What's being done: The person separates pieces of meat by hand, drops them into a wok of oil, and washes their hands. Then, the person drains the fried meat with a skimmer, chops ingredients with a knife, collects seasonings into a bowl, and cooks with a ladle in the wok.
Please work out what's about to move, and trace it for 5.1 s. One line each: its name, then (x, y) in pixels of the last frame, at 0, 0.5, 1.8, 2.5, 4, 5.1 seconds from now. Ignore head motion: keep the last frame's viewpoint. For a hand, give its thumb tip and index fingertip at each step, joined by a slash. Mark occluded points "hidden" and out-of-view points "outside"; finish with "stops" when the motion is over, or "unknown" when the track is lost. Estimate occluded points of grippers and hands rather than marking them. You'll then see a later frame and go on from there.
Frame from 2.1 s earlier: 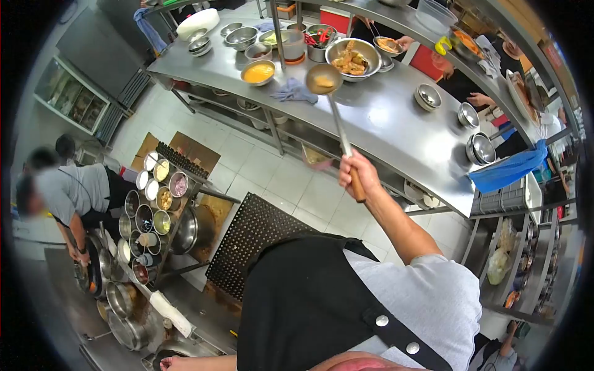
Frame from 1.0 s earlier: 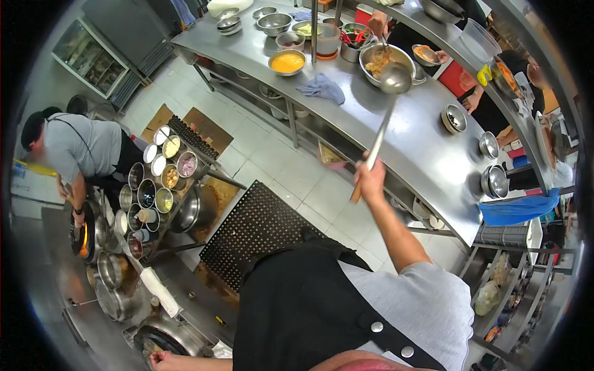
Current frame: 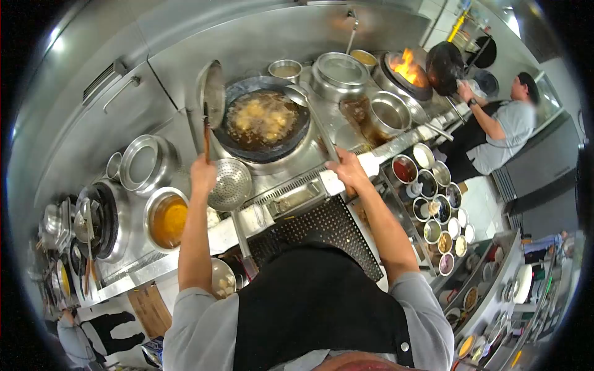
long steel ladle with wooden grip: (317, 125) (298, 129) (296, 118) (359, 154) (363, 165) (363, 167)
mesh strainer with wooden handle: (211, 100) (246, 118) (233, 111) (306, 113) (393, 111) (393, 111)
left hand: (211, 161)/(208, 160) (255, 181)/(255, 184) (271, 168)/(272, 170) (304, 187)/(304, 185) (346, 255)/(345, 251) (230, 257)/(243, 256)
right hand: (329, 164)/(331, 152) (308, 156)/(309, 155) (329, 148)/(325, 129) (370, 185)/(372, 168) (369, 332)/(366, 331) (378, 222)/(385, 212)

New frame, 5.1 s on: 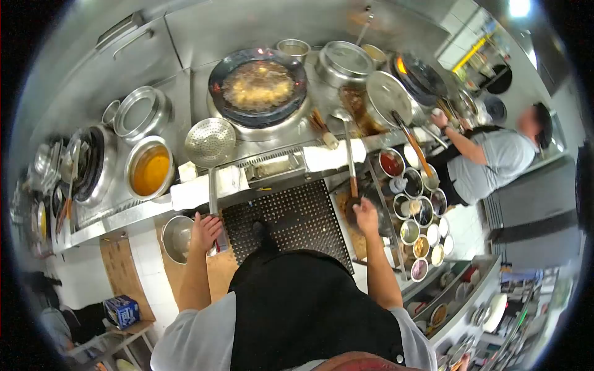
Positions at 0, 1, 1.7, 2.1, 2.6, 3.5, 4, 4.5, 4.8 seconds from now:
long steel ladle with wooden grip: (349, 150) (296, 84) (301, 101) (295, 89) (306, 74) (336, 103) (263, 90) (258, 103) (275, 95)
perforated steel skimmer: (211, 145) (225, 68) (253, 79) (257, 85) (248, 77) (221, 49) (215, 49) (201, 64) (225, 82)
batch of small fried meat pieces: (259, 90) (259, 90) (265, 87) (265, 85) (256, 66) (222, 45) (217, 44) (199, 60) (222, 77)
left hand: (196, 212)/(210, 215) (208, 111)/(199, 98) (236, 117)/(232, 113) (236, 116)/(236, 116) (231, 117)/(232, 116) (204, 83)/(202, 84) (201, 82)/(199, 83) (192, 103)/(191, 103) (213, 120)/(212, 120)
right hand: (354, 206)/(362, 198) (319, 101)/(318, 94) (312, 121)/(314, 117) (298, 114)/(301, 115) (298, 96)/(298, 97) (324, 125)/(327, 122) (267, 104)/(272, 107) (267, 108)/(264, 113) (284, 103)/(280, 107)

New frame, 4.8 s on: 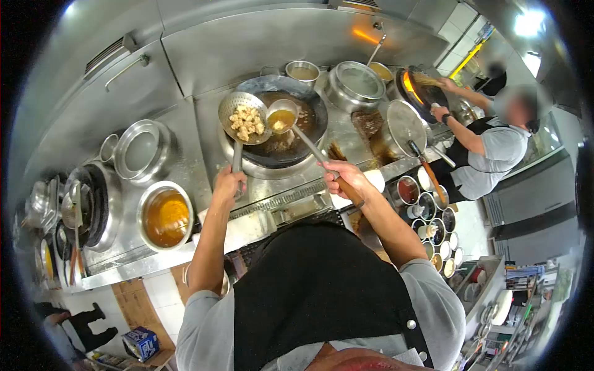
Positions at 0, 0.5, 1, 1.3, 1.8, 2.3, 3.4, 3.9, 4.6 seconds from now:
long steel ladle with wooden grip: (307, 141) (370, 159) (364, 180) stops
mesh strainer with wooden handle: (407, 132) (407, 132) (407, 132) (430, 135) (427, 119) (408, 130) stops
perforated steel skimmer: (244, 121) (276, 129) (366, 122) (414, 129) (410, 110) (238, 183) hidden hidden hidden
batch of small fried meat pieces: (246, 122) (283, 129) (381, 125) (420, 133) (429, 147) hidden hidden hidden hidden
left hand: (243, 174)/(241, 172) (268, 183)/(266, 180) (350, 180)/(346, 175) (399, 173)/(394, 169) (396, 163)/(388, 145) (283, 245)/(276, 238) (318, 289)/(316, 287) (370, 329)/(371, 324) (338, 321)/(337, 317)
right hand: (327, 160)/(322, 162) (373, 185)/(379, 169) (437, 187)/(439, 178) (441, 194)/(439, 189) (438, 185)/(440, 174) (416, 186)/(415, 181) outside outside outside

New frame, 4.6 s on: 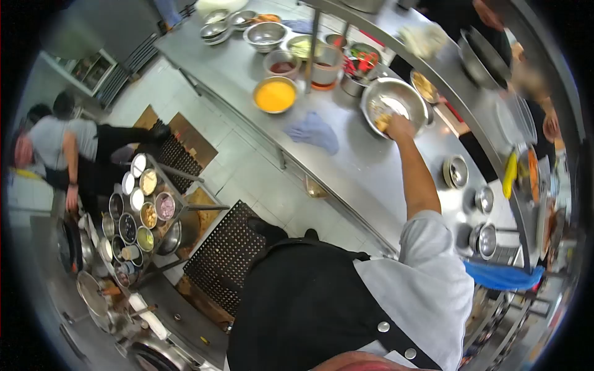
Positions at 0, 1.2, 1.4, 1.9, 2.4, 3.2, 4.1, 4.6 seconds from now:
large golden fried chunk: (387, 122) (167, 79) (155, 86) (144, 82) (137, 80) (147, 70) (184, 0) (200, 1)
black-handled kitchen knife: hidden (159, 26) (159, 26) (159, 26) (158, 25) (145, 5) (211, 4) (205, 6)
left hand: (247, 299)/(245, 298) (172, 86)/(176, 84) (154, 89)/(157, 89) (144, 84)/(146, 86) (137, 83)/(137, 84) (147, 72)/(147, 73) (188, 3)/(190, 2) (205, 4)/(206, 1)
right hand: (392, 120)/(394, 119) (173, 85)/(166, 71) (173, 58)/(172, 50) (158, 25)/(161, 25) (155, 27)/(160, 22) (141, 7)/(147, 3) (207, 7)/(209, 7) (199, 9)/(209, 6)

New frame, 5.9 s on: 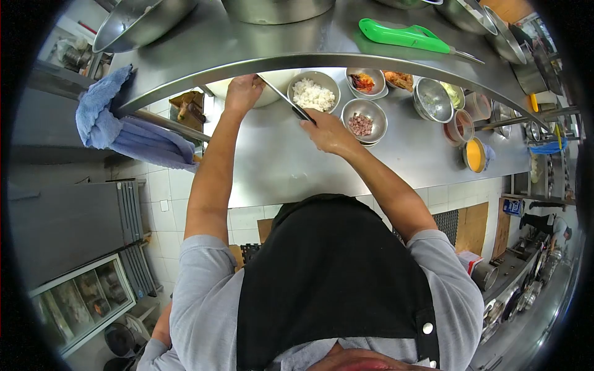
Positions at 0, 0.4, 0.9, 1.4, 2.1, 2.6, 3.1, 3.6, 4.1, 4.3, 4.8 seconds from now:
large golden fried chunk: (256, 82) (258, 82) (237, 89) (264, 183) (353, 258) (401, 289) (461, 307) (462, 327) (446, 358) stops
black-handled kitchen knife: (286, 98) (282, 98) (285, 104) (267, 93) hidden hidden hidden hidden hidden hidden hidden
left hand: (263, 81)/(257, 76) (259, 82)/(255, 76) (238, 90)/(236, 85) (243, 187)/(249, 176) (351, 288)/(347, 266) (413, 323)/(402, 312) (491, 306)/(483, 305) (505, 277)/(503, 273) (493, 281)/(493, 277) (487, 264)/(487, 261) (491, 292)/(489, 291)
right hand: (304, 120)/(307, 120) (297, 120)/(300, 119) (303, 120)/(301, 125) (302, 94)/(302, 103) (279, 64)/(280, 50) (417, 309)/(408, 310) (476, 315)/(473, 316) (474, 332)/(472, 334) (456, 362)/(457, 363) (460, 358)/(459, 361) (466, 284)/(465, 283)

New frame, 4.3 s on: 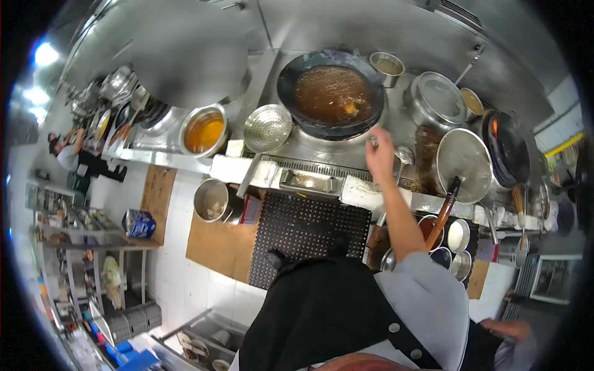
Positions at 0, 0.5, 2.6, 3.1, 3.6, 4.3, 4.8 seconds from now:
small steel seasoning bowl: hidden hidden outside (326, 355) (350, 312) (380, 332) (377, 324)
left hand: (264, 300)/(259, 297) (245, 242)/(247, 237) (268, 305)/(266, 299) (326, 346)/(326, 342) (341, 304)/(339, 302) (373, 326)/(372, 323) (368, 319)/(366, 317)
right hand: (368, 141)/(370, 131) (318, 292)/(315, 288) outside (307, 361)/(311, 362) (401, 331)/(403, 331) (404, 329)/(404, 327) (399, 304)/(401, 301)

